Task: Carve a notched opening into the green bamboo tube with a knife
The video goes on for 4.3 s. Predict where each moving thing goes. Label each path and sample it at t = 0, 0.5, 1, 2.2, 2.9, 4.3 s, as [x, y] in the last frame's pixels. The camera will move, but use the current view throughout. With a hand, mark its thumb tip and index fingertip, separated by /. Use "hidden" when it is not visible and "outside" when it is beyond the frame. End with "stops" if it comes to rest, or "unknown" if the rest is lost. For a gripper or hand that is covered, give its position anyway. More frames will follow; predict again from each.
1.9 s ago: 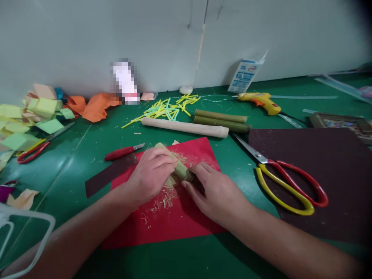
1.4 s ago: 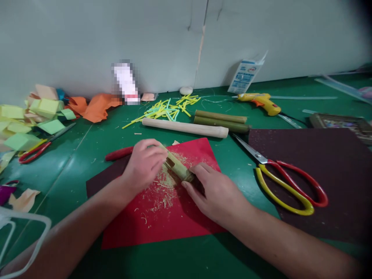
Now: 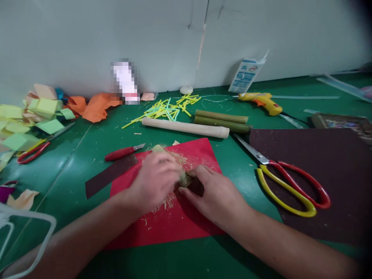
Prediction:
notched green bamboo tube: [182, 177] [175, 167] [175, 167] [178, 168] [176, 160] [190, 171]
left hand: [173, 167]/[178, 168] [172, 166]/[178, 165] [171, 164]/[176, 165] [177, 172]/[183, 171] [181, 181]/[189, 176] [186, 173]/[192, 173]
right hand: [186, 187]/[192, 182] [185, 186]/[192, 181] [186, 186]/[193, 181] [187, 184]/[193, 181] [188, 181]/[193, 181] [191, 178]/[195, 178]

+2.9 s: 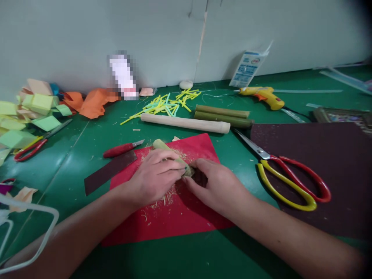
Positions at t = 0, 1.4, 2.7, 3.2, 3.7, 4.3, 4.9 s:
notched green bamboo tube: [176, 157] [190, 167] [190, 168] [190, 168] [175, 153] [180, 148] [179, 150]
left hand: [181, 178]/[189, 173] [186, 170]/[191, 169] [190, 165]/[195, 165] [187, 166]/[192, 164] unknown
right hand: [188, 178]/[193, 177] [191, 175]/[195, 174] [190, 175]/[195, 174] [190, 175]/[195, 173] [197, 169]/[196, 167] [199, 166]/[201, 167] [199, 166]/[200, 167]

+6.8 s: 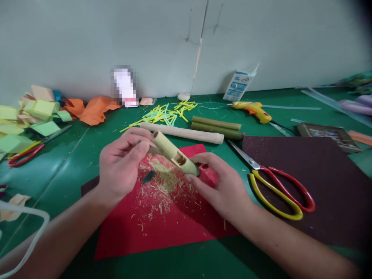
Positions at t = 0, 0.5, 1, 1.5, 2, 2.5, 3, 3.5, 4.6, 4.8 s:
notched green bamboo tube: [176, 154] [172, 153] [175, 156] [211, 146] [223, 143] [208, 149] [209, 150] [222, 150] [208, 157] [192, 168]
left hand: [147, 144]/[155, 146] [147, 142]/[151, 143] [143, 140]/[147, 141] [152, 144]/[155, 146] [150, 141]/[153, 144] [150, 141]/[153, 143] [152, 142]/[154, 143] stops
right hand: [192, 175]/[192, 166] [187, 178]/[191, 160] [187, 181]/[190, 166] [226, 155]/[236, 136] [234, 145]/[247, 126] [211, 151]/[219, 139] [211, 154]/[220, 141] [229, 143]/[236, 137] [199, 168]/[199, 156] [195, 176]/[189, 160]

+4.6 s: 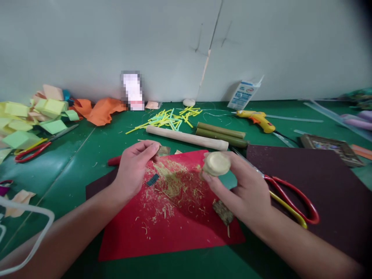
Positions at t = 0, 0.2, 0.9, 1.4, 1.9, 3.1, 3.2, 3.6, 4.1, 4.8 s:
notched green bamboo tube: [215, 164] [198, 174] [189, 177] stops
small flat scraper blade: [163, 151] [167, 151] [179, 171] [182, 172] [183, 171] [184, 171] [183, 175] [182, 175] [181, 170] [181, 171]
left hand: [158, 146]/[161, 148] [158, 147]/[163, 150] [177, 175]/[183, 173] [181, 175]/[187, 172] [182, 175]/[188, 174] [183, 175]/[187, 176] [183, 175]/[188, 176] [182, 175]/[186, 176] stops
right hand: [206, 174]/[207, 163] [201, 182]/[196, 166] [192, 183]/[190, 178] [188, 183]/[189, 178] [187, 182]/[190, 180] [188, 184]/[190, 181] [188, 184]/[190, 181] [186, 185]/[189, 181] [187, 185]/[190, 181] [186, 185]/[188, 176]

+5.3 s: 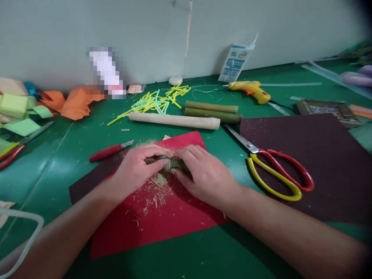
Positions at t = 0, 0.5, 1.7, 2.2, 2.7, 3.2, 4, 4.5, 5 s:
notched green bamboo tube: [177, 164] [178, 165] [179, 166] [179, 166] [180, 166] [180, 167] [180, 166] [180, 167] [181, 171]
left hand: [168, 160]/[172, 157] [166, 162]/[171, 161] [166, 159]/[167, 164] [165, 160]/[168, 163] [168, 164]/[173, 163] [169, 165]/[174, 164] [167, 151]/[167, 158] [169, 165]/[173, 160] [170, 160]/[166, 167]

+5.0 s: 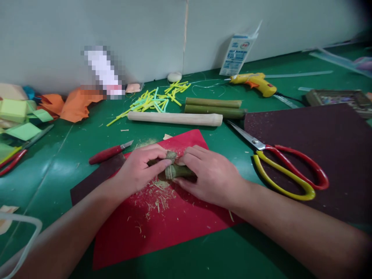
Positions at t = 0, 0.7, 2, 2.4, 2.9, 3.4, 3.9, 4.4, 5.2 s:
notched green bamboo tube: [182, 171] [184, 181] [186, 181] [187, 181] [186, 180] [179, 176] [181, 170] stops
small flat scraper blade: [171, 156] [174, 173] [176, 180] [177, 184] [175, 181] [170, 171] [169, 165] [171, 159] [172, 162]
left hand: [170, 160]/[166, 167] [170, 175]/[169, 180] [169, 182]/[176, 181] [169, 194]/[175, 188] [168, 188]/[174, 186] [167, 173]/[171, 170] [168, 170]/[172, 168] [169, 163]/[173, 161] [170, 167]/[172, 166]
right hand: [177, 177]/[180, 167] [180, 186]/[184, 177] [181, 189]/[186, 178] [182, 188]/[185, 178] [182, 188]/[183, 177] [178, 182]/[176, 170] [177, 177]/[182, 170] stops

